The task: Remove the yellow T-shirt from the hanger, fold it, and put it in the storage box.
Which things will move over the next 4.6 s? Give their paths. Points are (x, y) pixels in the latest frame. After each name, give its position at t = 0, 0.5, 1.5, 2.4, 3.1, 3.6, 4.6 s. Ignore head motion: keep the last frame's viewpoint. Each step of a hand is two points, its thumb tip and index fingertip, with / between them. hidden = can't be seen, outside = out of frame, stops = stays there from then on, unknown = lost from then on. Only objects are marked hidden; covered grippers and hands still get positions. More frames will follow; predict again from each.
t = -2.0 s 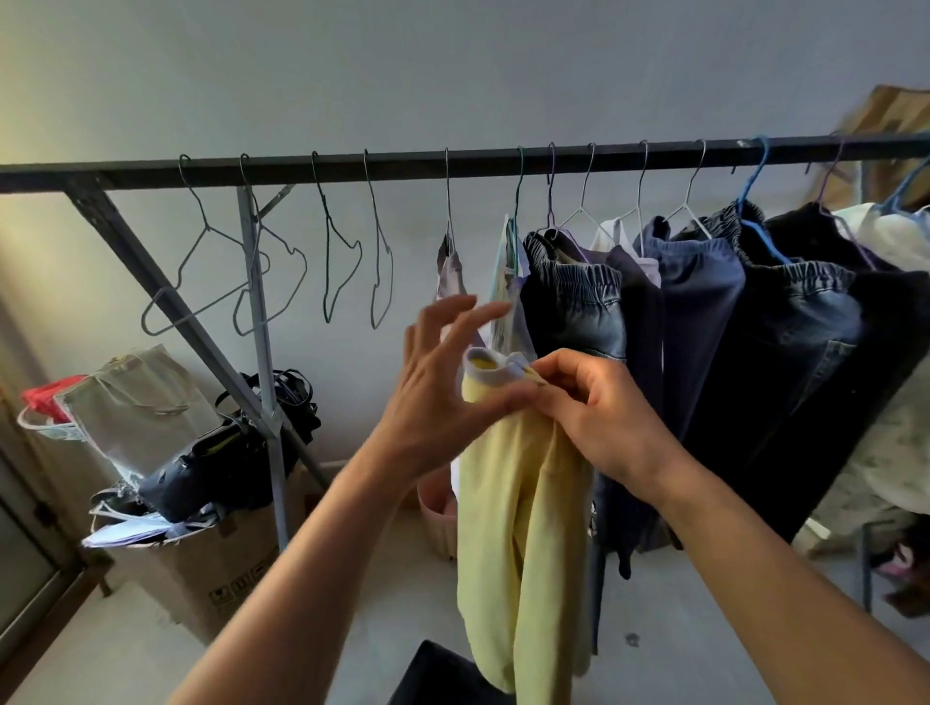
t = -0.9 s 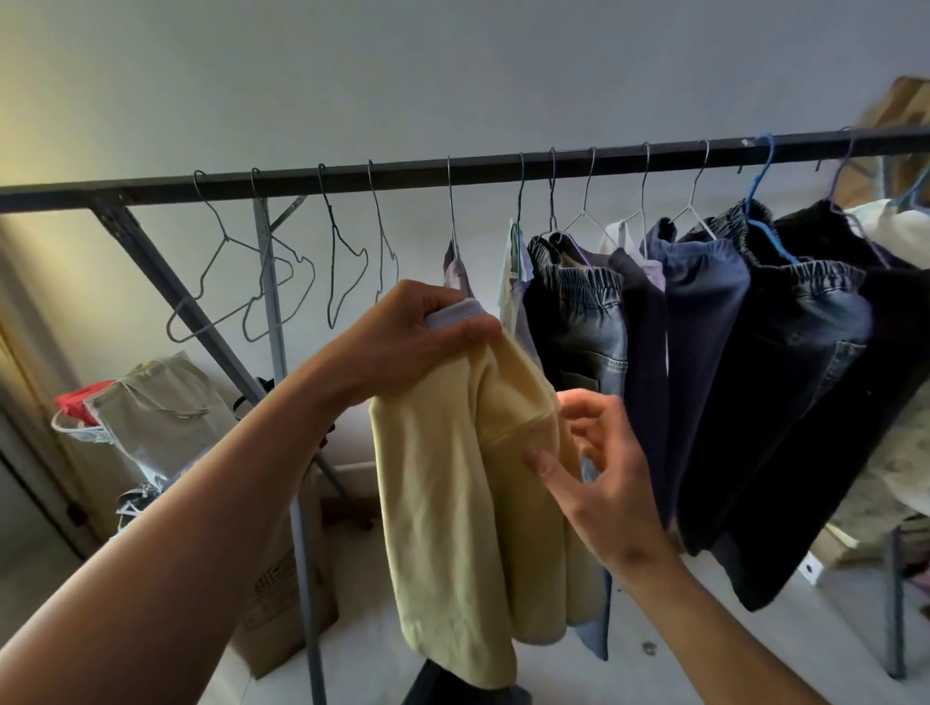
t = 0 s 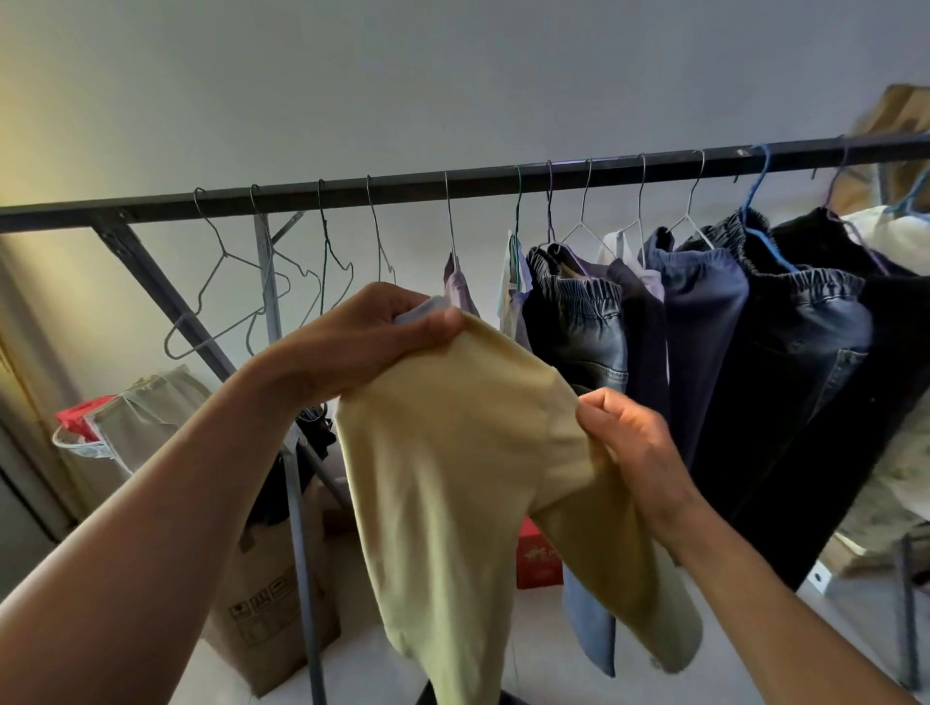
yellow T-shirt: (480, 480) (469, 511) (488, 551) (512, 556) (483, 476) (413, 507) (303, 614)
left hand: (475, 317)/(451, 359) (496, 305)/(477, 354) (480, 440)/(420, 357) (476, 467)/(478, 465) (469, 505)/(497, 512) (401, 503)/(401, 496) (272, 630)/(305, 618)
right hand: (574, 412)/(565, 424) (530, 432)/(486, 421) (511, 427)/(518, 363) (522, 420)/(509, 422) (499, 450)/(501, 439) (470, 486)/(453, 484) (336, 573)/(316, 626)

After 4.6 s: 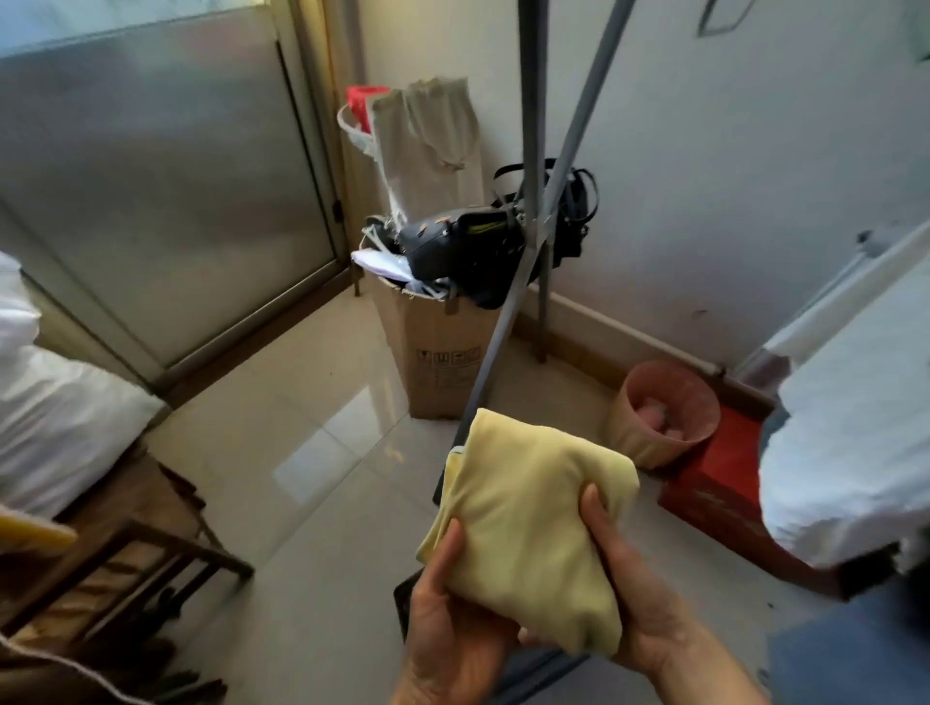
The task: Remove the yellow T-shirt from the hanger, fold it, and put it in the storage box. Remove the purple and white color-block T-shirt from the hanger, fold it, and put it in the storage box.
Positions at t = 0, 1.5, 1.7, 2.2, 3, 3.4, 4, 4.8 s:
yellow T-shirt: (532, 526) (468, 638) (451, 608) (442, 606) (452, 616) (452, 616) hidden hidden
purple and white T-shirt: (857, 422) (857, 422) (857, 422) (857, 422) (857, 422) (857, 422) outside outside
left hand: (489, 518)/(515, 496) (438, 639)/(446, 630) (436, 626)/(434, 607) (437, 627)/(425, 611) (468, 509)/(473, 499) (577, 463)/(591, 451) outside outside
right hand: (583, 484)/(522, 511) (494, 630)/(485, 627) (473, 615)/(465, 601) (470, 607)/(458, 589) (489, 521)/(470, 514) (588, 470)/(566, 459) unknown

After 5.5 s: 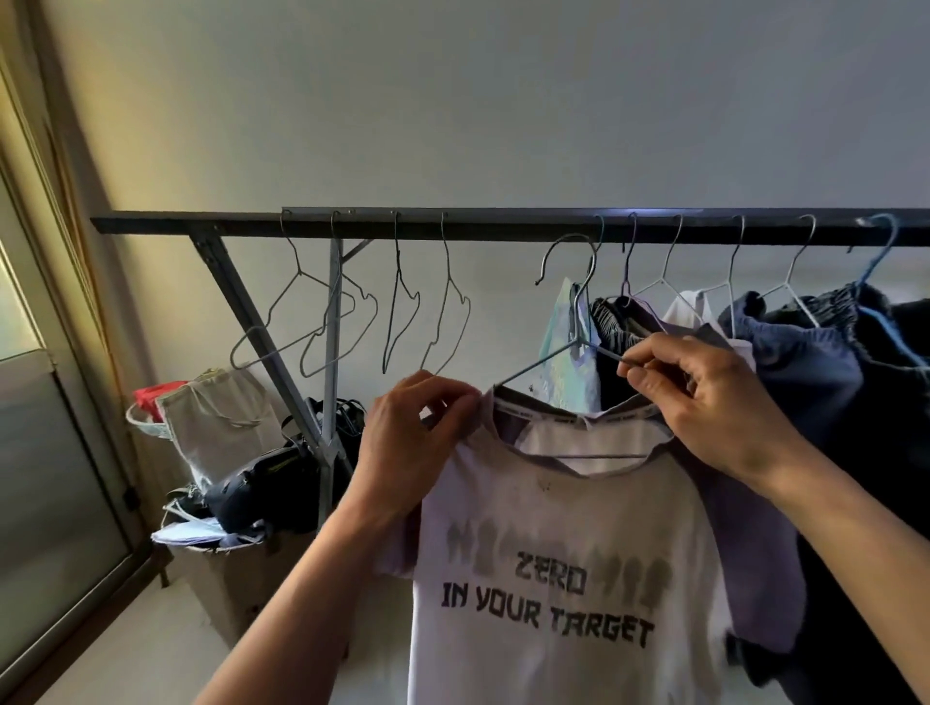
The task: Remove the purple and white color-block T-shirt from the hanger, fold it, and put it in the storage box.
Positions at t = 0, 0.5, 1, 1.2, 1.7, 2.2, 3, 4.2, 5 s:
purple and white T-shirt: (581, 567) (467, 547) (413, 550) (404, 540) (374, 556) (378, 571) (378, 554) (370, 565) (398, 569)
silver wire hanger: (577, 375) (488, 400) (360, 380) (326, 355) (364, 394) (468, 365) (544, 363) (488, 313) (488, 313)
left hand: (468, 400)/(476, 397) (450, 354)/(440, 364) (307, 331)/(310, 346) (247, 325)/(255, 342) (294, 358)/(300, 374) (297, 369)/(314, 382) (333, 373)/(335, 388) (371, 358)/(375, 369) (368, 405)/(371, 408)
right hand: (625, 373)/(617, 374) (530, 401)/(519, 401) (535, 402)/(543, 412) (568, 383)/(574, 399) (491, 424)/(495, 404) (614, 330)/(640, 360) (677, 308)/(692, 342) (382, 390)/(369, 396) (374, 380)/(395, 402)

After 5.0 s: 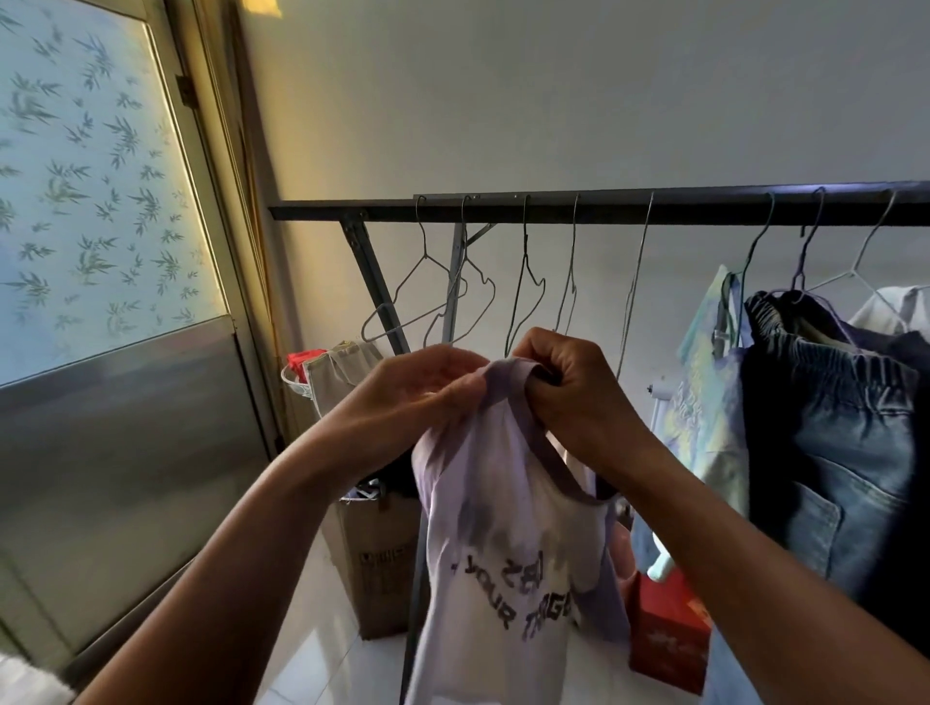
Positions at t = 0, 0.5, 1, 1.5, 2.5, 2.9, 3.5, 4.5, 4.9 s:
purple and white T-shirt: (501, 552) (461, 553) (462, 533) (508, 556) (469, 578) (455, 579) (446, 610) (557, 612) (506, 618)
left hand: (493, 388)/(493, 391) (454, 357)/(426, 372) (392, 429)/(380, 436) (441, 474)/(440, 435) (382, 448)/(409, 461) (380, 433)/(393, 456) (351, 453)/(355, 453) (371, 420)/(397, 433) (409, 467)/(403, 477)
right hand: (497, 364)/(518, 387) (570, 450)/(568, 442) (550, 403)/(556, 409) (561, 343)/(571, 369) (564, 433)/(546, 435) (560, 413)/(569, 436) (571, 436)/(575, 456) (592, 401)/(606, 441) (659, 475)/(632, 470)

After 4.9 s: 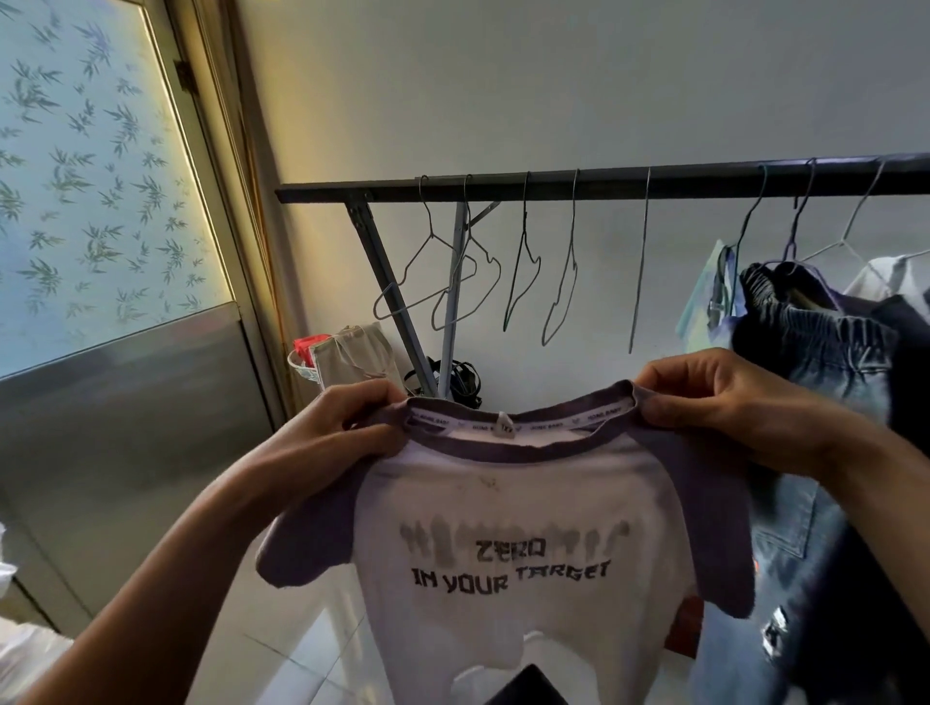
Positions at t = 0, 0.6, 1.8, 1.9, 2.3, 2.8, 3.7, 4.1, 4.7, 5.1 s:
purple and white T-shirt: (511, 552) (505, 562) (486, 536) (476, 529) (446, 497) (432, 490) (418, 483) (429, 494) (422, 477) (388, 478)
left hand: (421, 425)/(415, 435) (465, 400)/(464, 425) (515, 380)/(486, 391) (511, 366)/(483, 380) (469, 328)/(473, 343) (455, 308)/(452, 327) (456, 327)/(433, 345) (459, 345)/(433, 360) (396, 295)/(413, 327) (414, 285)/(411, 330)
right hand: (649, 420)/(626, 423) (528, 399)/(536, 428) (513, 408)/(511, 397) (534, 450)/(518, 417) (526, 472)/(544, 425) (515, 455)/(523, 426) (500, 395)/(498, 412) (484, 450)/(491, 455) (540, 399)/(543, 440) (526, 415)/(529, 436)

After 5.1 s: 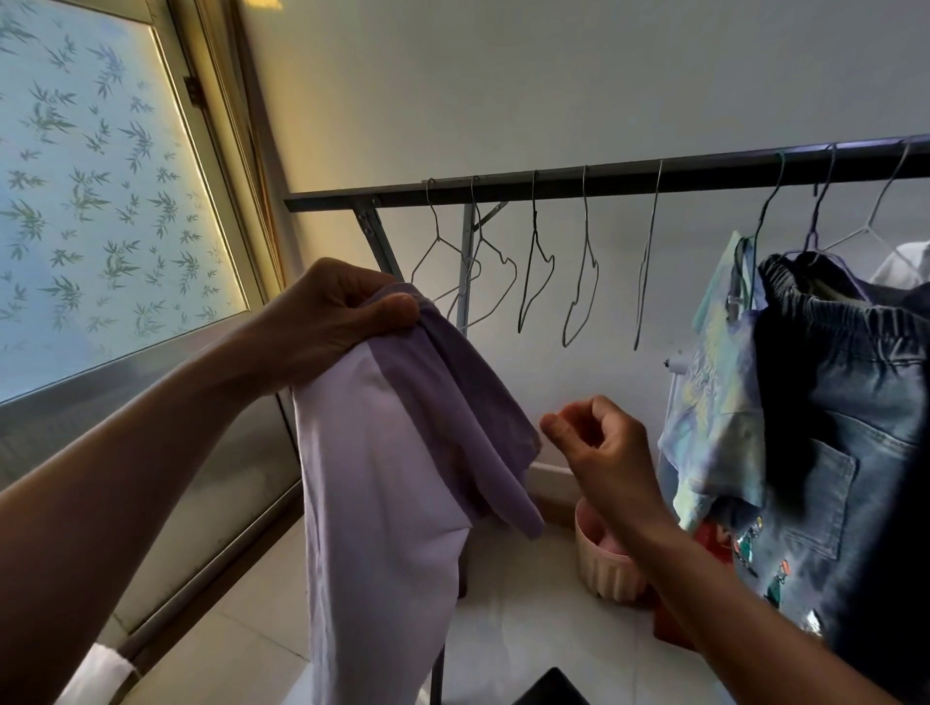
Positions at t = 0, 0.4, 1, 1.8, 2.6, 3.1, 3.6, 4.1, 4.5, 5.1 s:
purple and white T-shirt: (404, 487) (413, 487) (375, 495) (513, 555) (481, 548) (499, 526) (500, 574) (502, 595) (519, 616) (506, 545)
left hand: (424, 291)/(423, 335) (423, 310)/(426, 346) (411, 331)/(394, 359) (439, 369)/(453, 403) (366, 412)/(372, 429) (374, 352)/(380, 372) (413, 406)/(404, 436) (482, 426)/(484, 447) (457, 404)/(508, 437) (517, 382)/(473, 402)
right hand: (542, 418)/(546, 439) (503, 450)/(501, 475) (576, 380)/(562, 392) (444, 397)/(448, 396) (573, 366)/(581, 389) (607, 386)/(600, 388) (570, 396)/(596, 429) (496, 418)/(508, 446) (481, 417)/(491, 446) (546, 405)/(527, 404)

